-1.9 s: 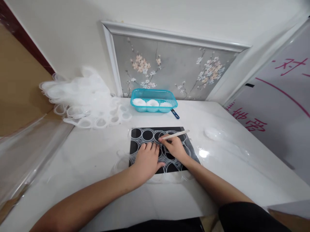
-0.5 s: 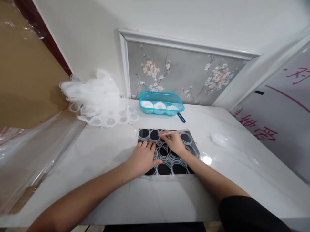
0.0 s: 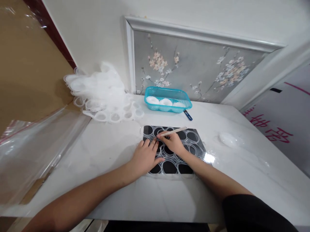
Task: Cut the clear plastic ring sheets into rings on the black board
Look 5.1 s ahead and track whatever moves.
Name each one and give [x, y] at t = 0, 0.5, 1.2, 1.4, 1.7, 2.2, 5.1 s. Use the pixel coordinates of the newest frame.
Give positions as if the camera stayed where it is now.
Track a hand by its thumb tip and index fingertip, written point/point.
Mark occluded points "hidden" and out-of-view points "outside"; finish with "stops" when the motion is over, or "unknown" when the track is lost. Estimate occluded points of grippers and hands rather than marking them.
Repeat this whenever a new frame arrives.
white craft knife: [173, 131] [173, 132] [177, 122] [210, 103] [171, 127] [170, 128] [281, 130]
clear plastic ring sheet with open holes: [170, 152] [171, 152] [172, 152] [175, 152] [173, 152] [172, 153] [190, 167]
small clear plastic scrap: hidden hidden [177, 120] [195, 100] hidden hidden hidden
left hand: [164, 158]/[158, 142] [164, 158]/[158, 142] [164, 158]/[158, 142] [164, 159]/[161, 144] [165, 162]/[164, 149] [165, 164]/[164, 149] [223, 155]/[229, 110]
right hand: [158, 136]/[157, 137] [158, 136]/[157, 137] [172, 120]/[167, 119] [188, 102]/[186, 102] [157, 131]/[155, 133] [155, 135]/[154, 136] [273, 140]/[243, 140]

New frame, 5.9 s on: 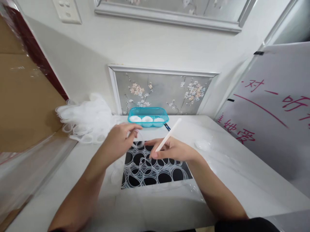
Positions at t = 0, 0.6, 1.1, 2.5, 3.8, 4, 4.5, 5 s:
white craft knife: [166, 139] [154, 156] hidden [152, 154] stops
clear plastic ring sheet with open holes: [153, 169] [154, 174] hidden [209, 145] stops
bunch of clear plastic rings: [139, 139] [117, 127] [130, 123] [145, 144] [155, 144] [156, 145] [148, 137] [145, 136]
left hand: [137, 130]/[144, 130] [117, 118]/[125, 114] [131, 121]/[135, 119] [149, 157]/[141, 147] [156, 163]/[159, 154] [156, 158]/[157, 153] [146, 129]/[144, 125] [141, 133]/[146, 123]
right hand: [150, 157]/[149, 159] [161, 179]/[162, 177] unknown

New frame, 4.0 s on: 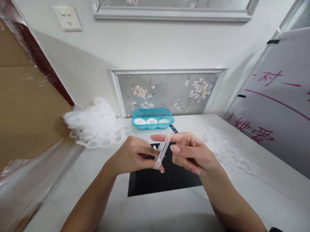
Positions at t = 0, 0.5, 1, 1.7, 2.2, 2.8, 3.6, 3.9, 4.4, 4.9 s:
bunch of clear plastic rings: [162, 152] [152, 143] [147, 143] [148, 139] [159, 145] [154, 142] [162, 139] [164, 137] [169, 137] [162, 132]
left hand: [163, 166]/[163, 160] [151, 134]/[148, 129] [145, 141]/[151, 128] [156, 145]/[154, 129] [162, 154]/[159, 164] [154, 145]/[156, 127] [164, 159]/[167, 153] [161, 168]/[168, 150] [145, 141]/[177, 138] [138, 126]/[166, 128]
right hand: [170, 149]/[150, 139] [157, 164]/[148, 171] [151, 161]/[159, 176] [152, 154]/[145, 145] [167, 146]/[152, 133] [155, 162]/[161, 174] [165, 143]/[154, 124] [165, 141]/[154, 126] [166, 141]/[157, 133] [162, 138]/[154, 126]

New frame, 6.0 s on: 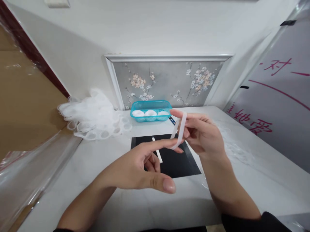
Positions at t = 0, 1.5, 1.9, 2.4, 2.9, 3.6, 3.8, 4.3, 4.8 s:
white craft knife: [157, 150] [157, 150] [160, 152] [161, 138] [153, 126] [143, 139] [144, 136] [150, 143] [156, 165]
bunch of clear plastic rings: [179, 131] [157, 116] [162, 115] stops
clear plastic ring sheet: hidden [108, 127] [100, 124] [81, 104] [93, 100] [109, 154] [112, 153] [123, 153] [132, 153]
left hand: [177, 189]/[181, 142] [118, 138]/[116, 133] [107, 115]/[108, 117] [71, 61]/[73, 68] [69, 44]/[67, 52] [120, 139]/[129, 137] [120, 139]/[127, 139] [132, 148]/[132, 150] [141, 166]/[141, 167]
right hand: [182, 121]/[169, 113] [155, 121]/[160, 125] [158, 148]/[160, 150] [156, 139]/[155, 139] [145, 119]/[146, 125] [127, 140]/[129, 138] [132, 143]/[133, 142] [144, 153]/[143, 155] [153, 185]/[153, 171]

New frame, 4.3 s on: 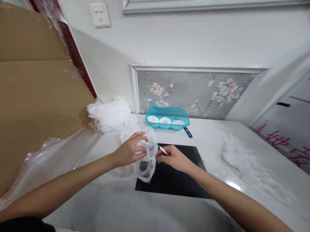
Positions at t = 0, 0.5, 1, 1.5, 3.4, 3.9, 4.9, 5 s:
white craft knife: [165, 151] [168, 175] [175, 182] [176, 177] [288, 177] [232, 171] [253, 106] [272, 91]
clear plastic ring sheet: [137, 155] [144, 156] [144, 155] [145, 156] [219, 159] [198, 156] [204, 134] [202, 131]
clear plastic ring sheet: hidden hidden hidden hidden hidden [130, 128] [115, 129] [115, 129]
left hand: [146, 152]/[146, 154] [152, 171]/[152, 172] [152, 181]/[155, 179] [157, 180]/[161, 176] unknown
right hand: [157, 159]/[156, 161] [162, 194]/[162, 179] [165, 190]/[163, 185] [162, 184]/[167, 181] [271, 159]/[275, 160] [221, 173]/[223, 178] [235, 92]/[239, 101] [249, 75]/[255, 86]

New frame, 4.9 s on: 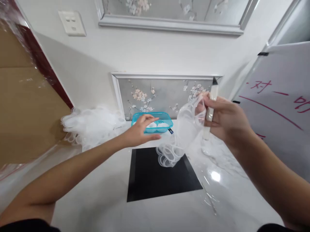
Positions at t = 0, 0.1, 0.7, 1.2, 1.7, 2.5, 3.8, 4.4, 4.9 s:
white craft knife: [211, 108] [217, 98] [246, 74] [248, 71] [243, 81] [225, 81] [180, 127] [184, 143] [189, 159]
clear plastic ring sheet: [183, 134] [180, 132] [200, 146] [201, 148] [202, 133] [174, 120] [159, 173] [160, 181] [158, 180]
left hand: [159, 136]/[159, 119] [172, 138]/[173, 120] [182, 148]/[174, 131] [200, 131]/[192, 127] [167, 129]/[160, 111] [143, 101]/[138, 100] [138, 134]/[129, 137] [129, 151]/[127, 148] [136, 153]/[131, 156]
right hand: [199, 98]/[202, 105] [204, 87]/[209, 94] [228, 56]/[232, 66] [224, 63]/[224, 73] [223, 69]/[223, 78] [215, 70]/[216, 77] [176, 127]/[175, 131] [182, 144]/[176, 138] [182, 158]/[186, 162]

